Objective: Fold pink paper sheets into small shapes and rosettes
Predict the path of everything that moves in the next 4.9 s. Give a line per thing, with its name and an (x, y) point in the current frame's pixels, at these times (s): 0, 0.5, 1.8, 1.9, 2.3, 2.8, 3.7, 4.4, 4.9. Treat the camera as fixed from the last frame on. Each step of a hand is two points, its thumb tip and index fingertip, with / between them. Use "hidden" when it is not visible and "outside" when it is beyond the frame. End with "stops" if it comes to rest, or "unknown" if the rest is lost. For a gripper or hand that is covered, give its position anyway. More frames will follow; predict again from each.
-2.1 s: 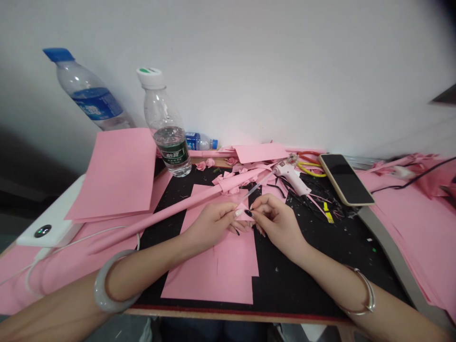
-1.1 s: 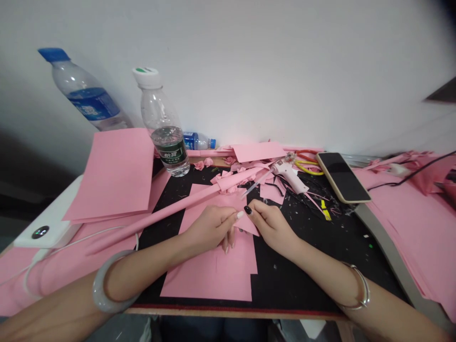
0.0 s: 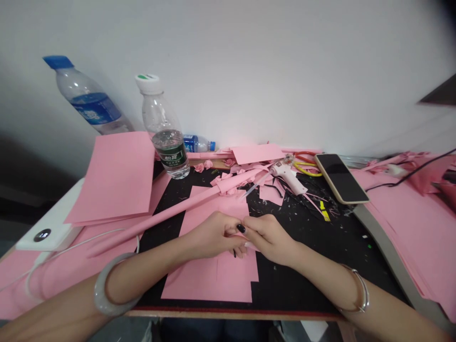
small folded pink paper piece: (244, 237) (242, 216) (239, 218) (239, 219) (242, 222) (242, 224) (243, 229) (244, 228) (247, 232)
left hand: (248, 242)/(244, 245) (244, 213)/(240, 224) (248, 221)/(245, 232) (247, 221)/(246, 233) (248, 227)/(248, 237) (249, 227)/(251, 240) (250, 234)/(252, 252) (251, 234)/(248, 250) (252, 238)/(243, 257)
right hand: (243, 226)/(255, 240) (251, 221)/(250, 226) (244, 228)/(250, 224) (244, 223)/(251, 223) (247, 215)/(253, 222) (245, 216)/(251, 221) (245, 219)/(253, 226) (244, 215)/(255, 229) (243, 217)/(259, 233)

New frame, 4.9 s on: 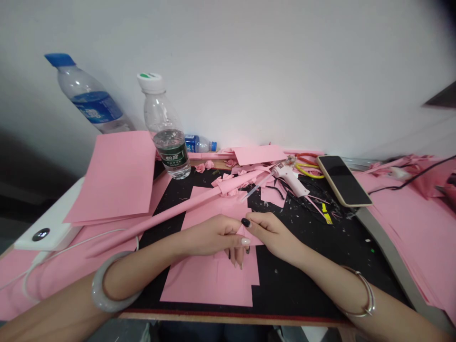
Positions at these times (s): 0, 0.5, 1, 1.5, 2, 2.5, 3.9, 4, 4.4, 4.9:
small folded pink paper piece: (249, 235) (248, 237) (247, 235) (245, 221) (243, 214) (245, 217) (245, 222) (245, 222) (242, 220) (241, 214)
left hand: (253, 241)/(244, 260) (252, 243)/(246, 263) (251, 245)/(246, 260) (249, 226)/(249, 237) (245, 219)/(244, 224) (244, 220)/(244, 228) (248, 228)/(234, 238) (248, 227)/(236, 238) (247, 219)/(250, 230) (243, 213)/(249, 221)
right hand: (245, 220)/(260, 235) (243, 223)/(260, 236) (244, 223)/(261, 236) (252, 212)/(264, 229) (252, 213)/(258, 232) (253, 211)/(259, 226) (252, 215)/(252, 212) (252, 215)/(249, 214) (256, 215)/(244, 216) (259, 218)/(244, 216)

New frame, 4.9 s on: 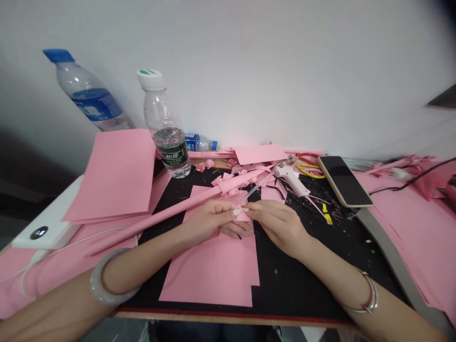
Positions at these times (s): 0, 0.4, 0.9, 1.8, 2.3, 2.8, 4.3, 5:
small folded pink paper piece: (242, 214) (243, 211) (246, 215) (241, 212) (241, 211) (239, 212) (243, 224) (243, 219)
left hand: (243, 213)/(249, 220) (243, 212)/(246, 221) (245, 221)/(249, 231) (239, 213)/(243, 223) (238, 215)/(238, 232) (237, 215)/(240, 229) (243, 225)/(245, 239) (245, 220)/(246, 232)
right hand: (259, 217)/(244, 216) (261, 214)/(250, 208) (251, 214)/(259, 229) (253, 215)/(250, 212) (253, 217)/(248, 214) (251, 215)/(251, 217) (243, 227)/(255, 235) (252, 215)/(257, 230)

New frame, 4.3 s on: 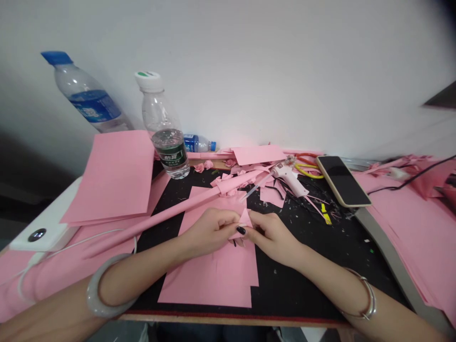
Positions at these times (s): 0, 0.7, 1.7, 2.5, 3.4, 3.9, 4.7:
small folded pink paper piece: (242, 224) (242, 219) (239, 213) (240, 212) (241, 220) (241, 222) (243, 224)
left hand: (242, 225)/(244, 239) (244, 221)/(245, 233) (242, 213)/(240, 201) (242, 212)/(243, 197) (246, 227)/(247, 215) (247, 228)/(247, 217) (247, 230)/(246, 211)
right hand: (242, 227)/(254, 236) (251, 216)/(256, 230) (253, 224)/(240, 220) (250, 223)/(246, 225) (250, 217)/(253, 224) (249, 218)/(255, 226) (249, 212)/(253, 218)

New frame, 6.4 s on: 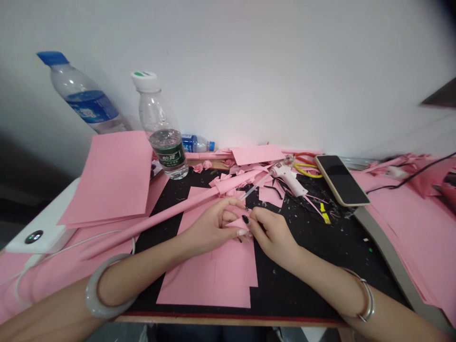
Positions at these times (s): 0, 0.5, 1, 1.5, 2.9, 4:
small folded pink paper piece: (241, 223) (242, 219) (239, 212) (242, 222) (239, 215) (240, 221)
left hand: (248, 233)/(246, 211) (247, 224)/(245, 201) (243, 218)/(249, 220) (249, 226)/(248, 229) (240, 212)/(240, 215) (245, 227)/(243, 215)
right hand: (249, 219)/(258, 233) (253, 211)/(260, 226) (247, 218)/(252, 234) (251, 217)/(242, 216) (252, 221)/(240, 217) (254, 220)/(252, 221)

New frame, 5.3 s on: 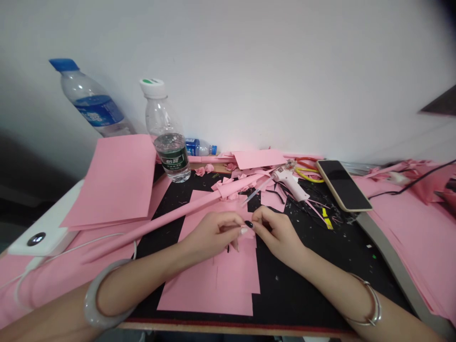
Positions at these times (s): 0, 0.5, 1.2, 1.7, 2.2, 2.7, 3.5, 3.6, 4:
small folded pink paper piece: (247, 231) (246, 214) (242, 218) (242, 216) (242, 220) (241, 220) (240, 219) (241, 222) (245, 234)
left hand: (246, 228)/(247, 233) (239, 221)/(234, 238) (237, 220)/(243, 233) (234, 221)/(241, 226) (245, 221)/(247, 232) (247, 220)/(252, 228) (245, 218)/(249, 222) (247, 220)/(250, 227) (249, 235)/(252, 245)
right hand: (252, 221)/(255, 228) (254, 215)/(253, 217) (251, 222)/(244, 217) (255, 223)/(242, 208) (255, 218)/(241, 214) (254, 224)/(244, 220) (258, 224)/(243, 212) (258, 218)/(248, 216) (250, 225)/(256, 239)

